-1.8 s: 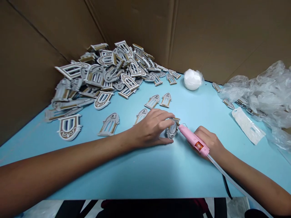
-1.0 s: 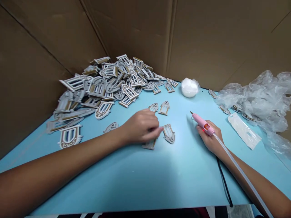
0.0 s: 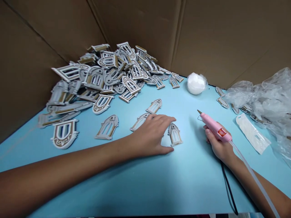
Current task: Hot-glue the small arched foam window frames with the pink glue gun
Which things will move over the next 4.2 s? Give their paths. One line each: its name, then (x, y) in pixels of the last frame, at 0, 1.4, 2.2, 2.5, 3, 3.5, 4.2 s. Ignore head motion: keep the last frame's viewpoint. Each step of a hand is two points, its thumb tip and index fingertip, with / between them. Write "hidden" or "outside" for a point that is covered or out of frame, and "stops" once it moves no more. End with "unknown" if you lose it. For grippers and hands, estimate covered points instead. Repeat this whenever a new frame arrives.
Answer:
pink hot glue gun: (216, 128) (221, 125) (224, 122) (220, 120) (219, 121) (219, 121) (199, 153)
left hand: (172, 147)/(175, 124) (170, 125)/(160, 126) (174, 130)/(177, 119) (172, 120)/(174, 119) (171, 126)/(172, 132) (169, 146)/(174, 121) (171, 149)/(180, 124)
right hand: (205, 130)/(204, 130) (210, 125)/(207, 131) (211, 124)/(209, 130) (212, 120)/(208, 127) (210, 121)/(207, 128) (209, 123)/(207, 129) (201, 146)/(194, 153)

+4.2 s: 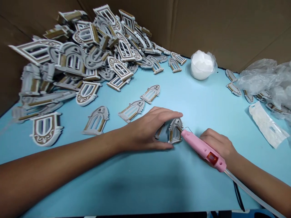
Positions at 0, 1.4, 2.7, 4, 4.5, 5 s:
pink hot glue gun: (204, 150) (205, 148) (223, 112) (204, 144) stops
left hand: (172, 145)/(182, 117) (174, 145)/(183, 118) (170, 134)/(180, 115) (174, 143)/(179, 118) stops
right hand: (207, 142)/(199, 150) (203, 143)/(202, 150) (214, 123)/(212, 120) (202, 141)/(203, 148) (202, 141)/(207, 151) (203, 141)/(209, 151)

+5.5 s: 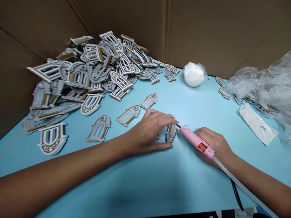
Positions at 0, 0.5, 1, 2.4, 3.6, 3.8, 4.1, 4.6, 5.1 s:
pink hot glue gun: (197, 142) (209, 125) (210, 124) (229, 113) (222, 117) (221, 118) (223, 117) (220, 117) (220, 117)
small arched foam window frame: (171, 133) (171, 133) (170, 136) (220, 97) stops
small arched foam window frame: hidden (158, 126) (158, 126) (164, 130) (166, 125) (168, 126) (168, 125) (163, 122) (166, 121)
left hand: (171, 143)/(175, 123) (171, 133)/(170, 108) (161, 137)/(177, 118) (163, 139)/(177, 114) (163, 135)/(164, 130) (164, 130)/(162, 128) (169, 133)/(159, 126) (163, 128)/(159, 123) (163, 126)/(163, 127)
right hand: (199, 139)/(195, 142) (207, 130)/(203, 129) (207, 129)/(204, 129) (215, 117)/(213, 114) (209, 119)/(207, 122) (208, 119)/(206, 122) stops

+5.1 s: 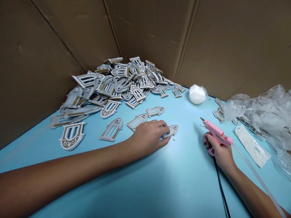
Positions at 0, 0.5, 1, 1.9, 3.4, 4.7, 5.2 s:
pink hot glue gun: (217, 133) (218, 132) (218, 133) (220, 132) (224, 130) stops
small arched foam window frame: (170, 131) (170, 131) (170, 134) (171, 134) (168, 138) stops
left hand: (167, 136)/(166, 136) (166, 128)/(165, 133) (164, 135)/(162, 141) (163, 136)/(162, 141) (164, 137)/(176, 133) (168, 137)/(172, 137) (167, 138)/(169, 139)
right hand: (207, 135)/(204, 137) (206, 134)/(204, 137) (207, 134)/(205, 137) (209, 133)/(206, 135) (214, 130)/(210, 133) stops

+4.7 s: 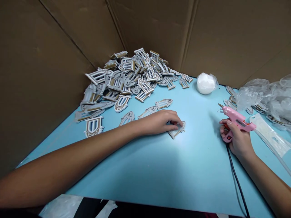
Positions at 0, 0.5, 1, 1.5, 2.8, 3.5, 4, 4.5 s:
pink hot glue gun: (237, 119) (237, 119) (235, 119) (230, 126) (228, 133) (231, 128) (211, 149) (209, 151)
small arched foam window frame: (177, 129) (178, 130) (179, 129) (179, 129) (183, 130) (183, 129) (184, 132) (187, 135)
left hand: (178, 128)/(182, 129) (177, 129)/(179, 130) (177, 139)/(181, 129) (176, 139)/(183, 119) (181, 146)/(185, 119) (180, 143)/(186, 118) (181, 145)/(188, 121) (183, 150)/(191, 125)
right hand: (226, 120)/(222, 123) (225, 120)/(222, 123) (223, 121)/(220, 124) (217, 127)/(216, 130) (214, 135)/(216, 139) (215, 130)/(216, 135) (205, 148)/(207, 152) (205, 149)/(209, 155)

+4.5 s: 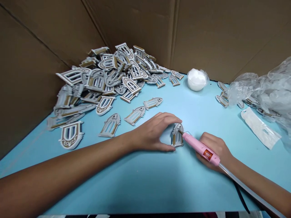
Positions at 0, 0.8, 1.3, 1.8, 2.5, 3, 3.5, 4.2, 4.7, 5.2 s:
pink hot glue gun: (201, 149) (201, 147) (201, 146) (215, 129) (217, 126) (218, 126) (217, 126) stops
small arched foam window frame: (177, 135) (177, 135) (177, 134) (174, 136) (174, 136) (174, 135) (174, 135) (175, 139) (174, 141) (176, 139)
left hand: (175, 150)/(181, 124) (175, 150)/(181, 124) (176, 149)/(180, 122) (175, 132)/(176, 120) (167, 139)/(180, 124) (162, 134)/(177, 119) (169, 116)/(171, 118) (171, 123)/(168, 126) (174, 127)/(170, 130) (172, 122)/(167, 126)
right hand: (198, 147)/(202, 154) (197, 147)/(203, 154) (198, 146)/(199, 149) (208, 131)/(210, 136) (210, 129)/(215, 136) (210, 128)/(215, 135) (209, 128)/(214, 136) stops

